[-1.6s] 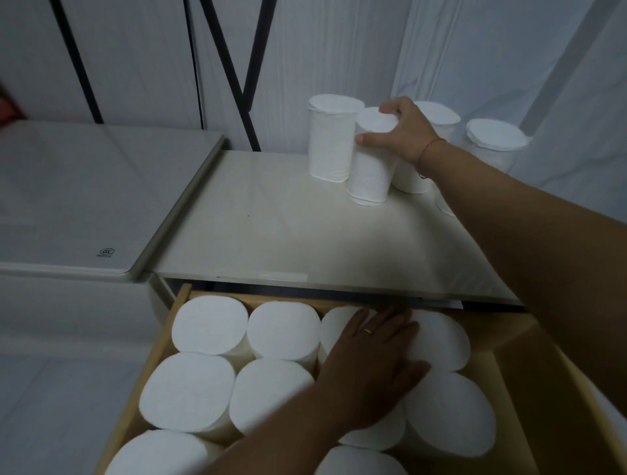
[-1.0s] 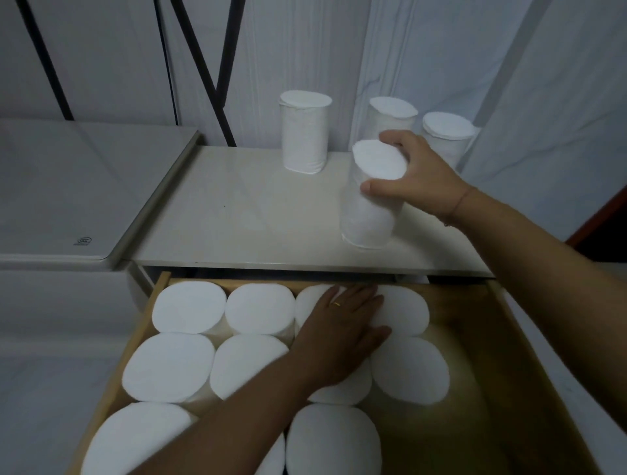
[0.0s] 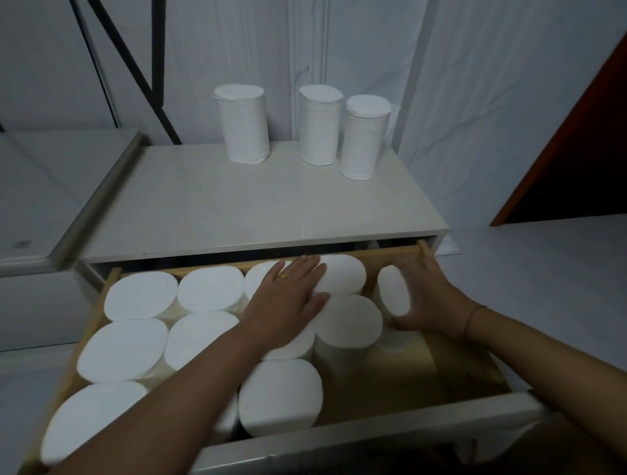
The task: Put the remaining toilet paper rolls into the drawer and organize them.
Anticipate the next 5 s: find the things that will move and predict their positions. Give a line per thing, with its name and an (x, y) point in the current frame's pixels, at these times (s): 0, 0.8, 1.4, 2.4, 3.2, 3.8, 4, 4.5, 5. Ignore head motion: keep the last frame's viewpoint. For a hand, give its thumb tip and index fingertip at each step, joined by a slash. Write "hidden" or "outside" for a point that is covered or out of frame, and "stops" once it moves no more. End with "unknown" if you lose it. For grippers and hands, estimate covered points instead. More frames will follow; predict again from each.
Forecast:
white toilet paper roll: (394, 306) (403, 371) (361, 385) hidden hidden (360, 384) stops
white toilet paper roll: (243, 123) (243, 123) (243, 123) (243, 123) (249, 128) (330, 203) (354, 236) (368, 260) (375, 256)
left hand: (325, 290)/(325, 260) (325, 290)/(325, 260) (325, 290)/(324, 259) (258, 220)/(245, 200) (255, 220)/(246, 201) (283, 241)/(271, 212) (341, 277)/(329, 222) (376, 286)/(348, 240) (364, 308)/(350, 263)
right hand: (381, 322)/(384, 264) (403, 341)/(400, 339) (363, 360)/(362, 356) (243, 141)/(276, 114) (235, 141)/(266, 121) (317, 230)/(335, 182) (341, 268)/(348, 218) (357, 264)/(380, 186) (361, 251)/(394, 193)

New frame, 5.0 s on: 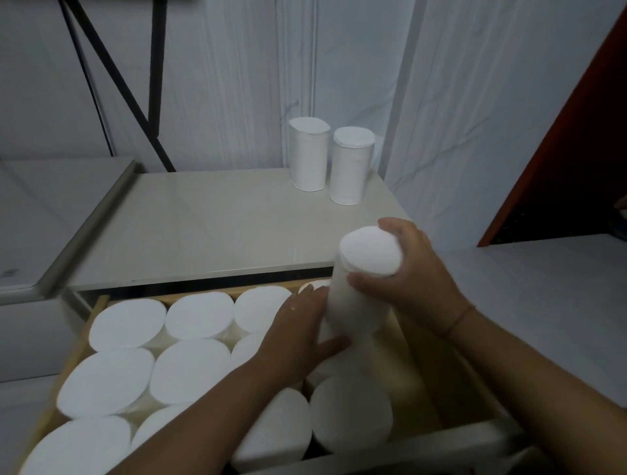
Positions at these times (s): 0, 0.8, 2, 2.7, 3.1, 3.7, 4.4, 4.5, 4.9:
white toilet paper roll: (362, 280) (381, 317) (382, 306) (380, 298) stops
white toilet paper roll: (351, 166) (351, 166) (351, 166) (351, 166) (351, 166) (346, 163) (365, 203) (365, 203) (367, 211)
left hand: (353, 332)/(339, 287) (342, 332)/(334, 286) (343, 331)/(333, 286) (347, 318)/(337, 271) (341, 296)/(330, 251) (339, 303)/(328, 263) (339, 298)/(329, 254) stops
right hand: (348, 276)/(379, 219) (385, 334)/(369, 277) (384, 319)/(386, 270) (373, 255)/(385, 231) (352, 174)/(380, 160) (333, 148)/(365, 117) (357, 196)/(381, 150) (362, 203)/(373, 147) (363, 205)/(354, 157)

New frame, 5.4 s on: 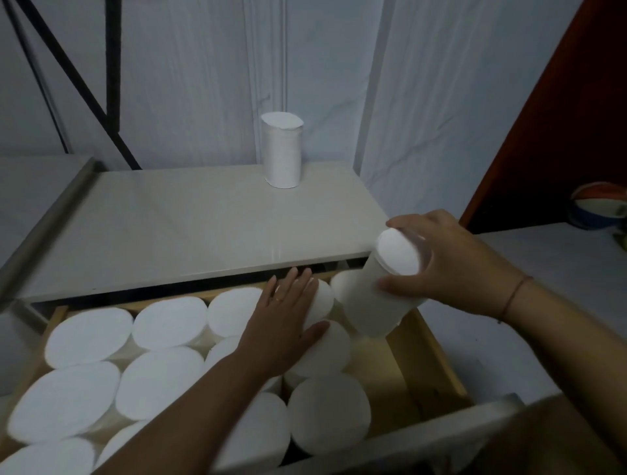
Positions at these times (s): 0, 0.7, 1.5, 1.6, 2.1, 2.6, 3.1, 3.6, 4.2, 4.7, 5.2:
white toilet paper roll: (385, 282) (383, 340) (377, 348) (377, 348) (376, 347) (371, 345) (372, 344) (371, 327) stops
white toilet paper roll: (282, 149) (282, 149) (282, 149) (282, 149) (282, 149) (282, 149) (282, 149) (282, 149) (281, 148) (270, 159) (303, 232)
left hand: (326, 319)/(316, 273) (337, 337)/(331, 291) (337, 337)/(332, 291) (337, 338)/(332, 292) (346, 349)/(340, 299) (347, 348)/(341, 298) (346, 346)/(340, 296) (312, 295)/(297, 251) (283, 289)/(267, 265) (283, 286)/(267, 260) (311, 267)/(270, 219)
right hand: (379, 284)/(385, 221) (368, 334)/(392, 277) (355, 341)/(381, 298) (358, 338)/(382, 298) (356, 355)/(378, 300) (355, 356)/(378, 299) (355, 354)/(378, 297) (313, 233)/(336, 202) (265, 135)/(298, 105) (263, 143)/(268, 114) (305, 235)/(305, 170)

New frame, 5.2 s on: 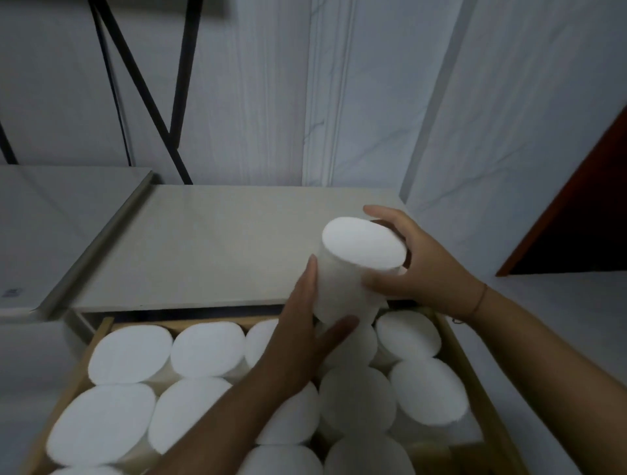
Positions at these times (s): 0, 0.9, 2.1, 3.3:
white toilet paper roll: (355, 272) (542, 473) (554, 460) outside
left hand: (364, 315)/(320, 254) (562, 445)/(493, 356) (586, 459)/(476, 344) (464, 455)/(456, 416)
right hand: (358, 277)/(364, 208) (538, 451)/(508, 335) (569, 343)/(521, 324) (465, 442)/(462, 418)

